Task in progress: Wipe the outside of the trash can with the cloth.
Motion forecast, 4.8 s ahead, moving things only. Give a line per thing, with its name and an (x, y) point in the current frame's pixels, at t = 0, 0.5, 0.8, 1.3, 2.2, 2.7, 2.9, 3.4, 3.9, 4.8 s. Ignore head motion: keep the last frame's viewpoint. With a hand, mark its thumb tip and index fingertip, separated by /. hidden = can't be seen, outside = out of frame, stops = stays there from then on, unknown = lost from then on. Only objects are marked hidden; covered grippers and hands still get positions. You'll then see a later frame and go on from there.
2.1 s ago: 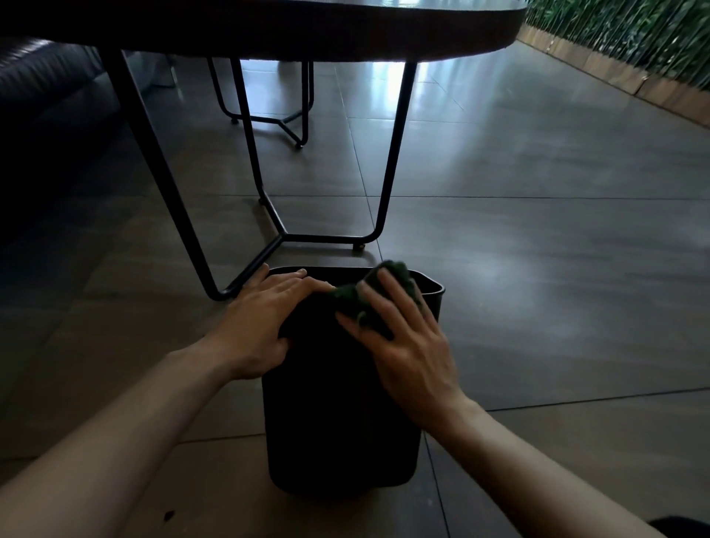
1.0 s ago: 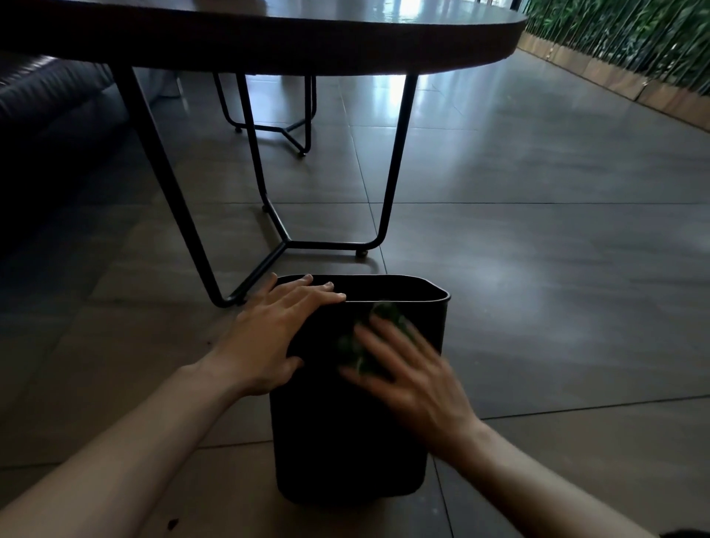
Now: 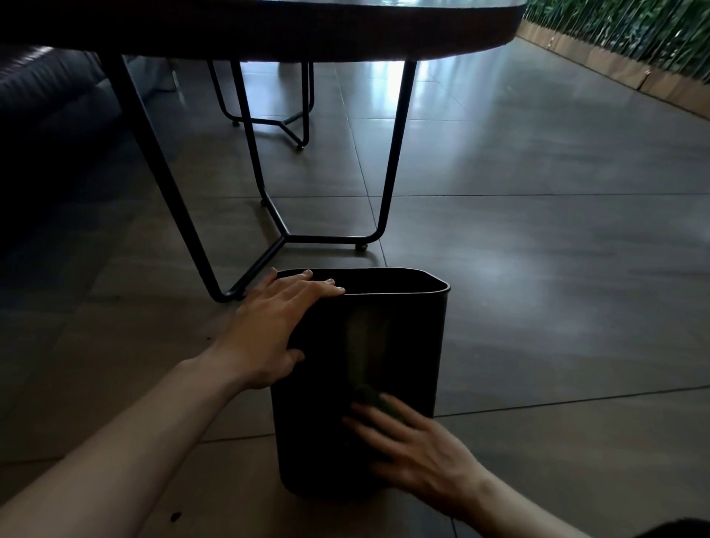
black trash can: (355, 379) (361, 382) (355, 386) (359, 386) (362, 382) (362, 383) (362, 384) (363, 385) (364, 385) (332, 401)
green cloth: (372, 413) (340, 374) (404, 303) (398, 315) (367, 402) (360, 362) (361, 401) (364, 408) (381, 401) (458, 351)
left hand: (306, 356)/(342, 285) (300, 347)/(346, 287) (298, 346)/(347, 284) (300, 347)/(349, 287) (295, 346)/(348, 283) (301, 344)/(350, 286) (297, 348)/(351, 287) (300, 347)/(351, 287) (319, 357)/(351, 289) (260, 354)/(271, 335)
right hand: (379, 451)/(367, 453) (324, 424)/(310, 380) (381, 328)/(376, 285) (370, 348)/(364, 333) (362, 448)/(349, 452) (344, 407)/(331, 401) (360, 439)/(347, 441) (362, 447)/(349, 450) (365, 445)/(356, 444) (446, 340)/(426, 320)

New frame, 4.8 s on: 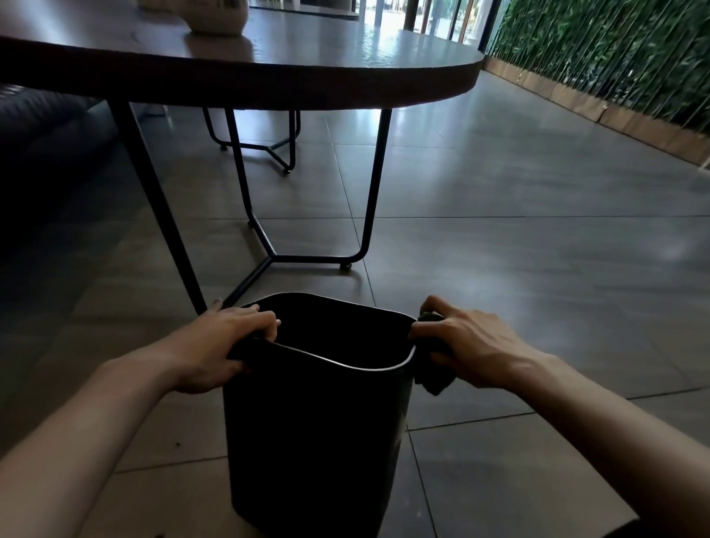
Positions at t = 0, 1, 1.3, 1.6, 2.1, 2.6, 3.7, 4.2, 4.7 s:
green cloth: (433, 361) (351, 296) (318, 365) (344, 410) (346, 432) (342, 410) (330, 357) (343, 462) (331, 405)
left hand: (250, 367)/(260, 349) (309, 325)/(328, 281) (296, 318)/(318, 276) (306, 325)/(328, 282) (300, 329)/(323, 285) (296, 332)/(320, 289) (304, 333)/(335, 294) (304, 336)/(330, 294) (295, 325)/(323, 282)
right hand: (422, 351)/(403, 333) (366, 275)/(380, 271) (309, 436)/(293, 379) (341, 454)/(308, 446) (316, 494)/(310, 504) (311, 465)/(297, 463) (333, 387)/(316, 372) (322, 507)/(315, 519) (314, 455)/(308, 459)

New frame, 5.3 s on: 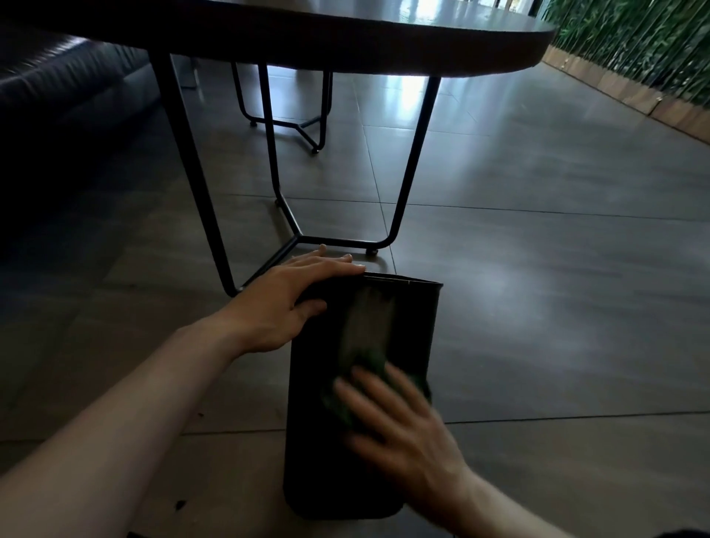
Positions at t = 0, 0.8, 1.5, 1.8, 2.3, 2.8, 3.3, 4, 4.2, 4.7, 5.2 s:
green cloth: (372, 390) (358, 445) (386, 290) (387, 296) (358, 351) (365, 306) (360, 312) (370, 295) (349, 435) (348, 389) (350, 385)
left hand: (320, 303)/(361, 262) (327, 306)/(370, 267) (330, 308)/(370, 270) (328, 304)/(374, 264) (323, 301)/(360, 261) (330, 304)/(382, 273) (330, 305)/(388, 275) (327, 301)/(380, 262) (327, 303)/(370, 262) (329, 307)/(370, 268) (333, 305)/(379, 267)
right hand: (350, 437)/(341, 434) (353, 484)/(340, 483) (404, 290)/(397, 277) (396, 301)/(392, 294) (377, 413)/(339, 372) (377, 351)/(357, 318) (370, 351)/(350, 328) (380, 327)/(367, 299) (360, 471)/(339, 469) (362, 424)/(342, 417) (356, 413)/(336, 404)

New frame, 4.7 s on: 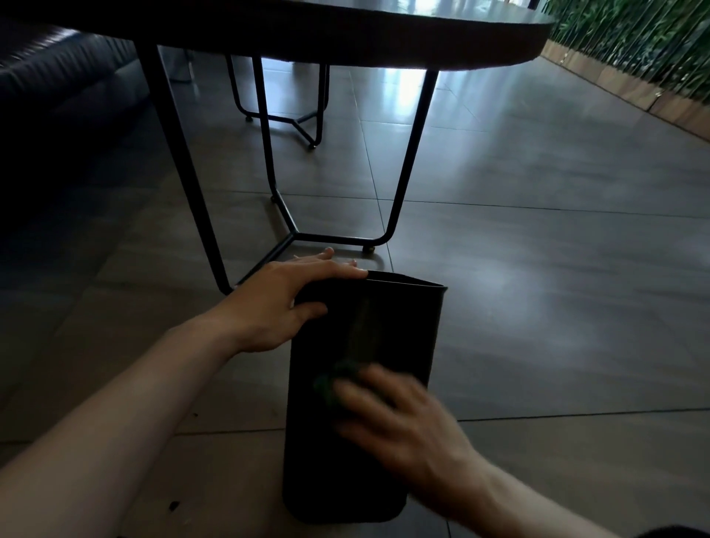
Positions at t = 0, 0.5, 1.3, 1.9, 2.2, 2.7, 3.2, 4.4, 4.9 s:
black trash can: (358, 396) (358, 395) (366, 396) (366, 398) (362, 396) (351, 397) (334, 391) (361, 371) (368, 372)
green cloth: (342, 390) (343, 386) (362, 331) (401, 317) (351, 414) (490, 356) (504, 338) (503, 408) (519, 417)
left hand: (322, 307)/(364, 267) (326, 305)/(372, 266) (337, 304)/(380, 266) (335, 308)/(376, 265) (326, 308)/(371, 270) (319, 312)/(367, 280) (305, 319)/(333, 297) (293, 302)/(291, 287) (319, 320)/(281, 274)
right hand: (355, 425)/(335, 419) (350, 414)/(329, 406) (363, 378)/(344, 341) (408, 362)/(402, 315) (353, 439)/(330, 435) (510, 343)/(514, 322) (478, 307)/(496, 302) (469, 372)/(465, 365) (491, 366)/(489, 365)

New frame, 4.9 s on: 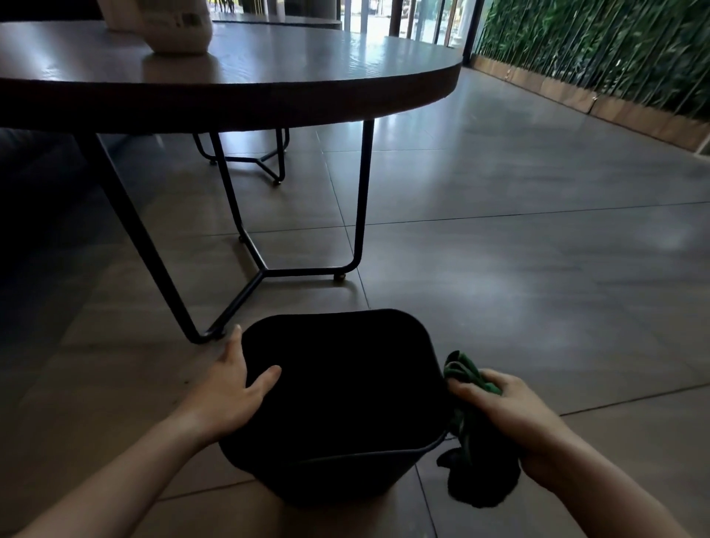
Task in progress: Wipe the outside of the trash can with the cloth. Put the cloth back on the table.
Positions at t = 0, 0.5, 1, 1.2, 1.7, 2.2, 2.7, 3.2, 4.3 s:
green cloth: (479, 435) (392, 343) (359, 339) (368, 339) (383, 195) hidden hidden outside outside
left hand: (276, 364)/(236, 322) (424, 423)/(378, 280) (338, 362)/(349, 317) (347, 366)/(363, 323) (334, 214)/(381, 171) unknown
right hand: (448, 386)/(447, 385) (394, 274)/(374, 291) (370, 366)/(378, 335) (398, 371)/(382, 332) (427, 256)/(397, 189) unknown

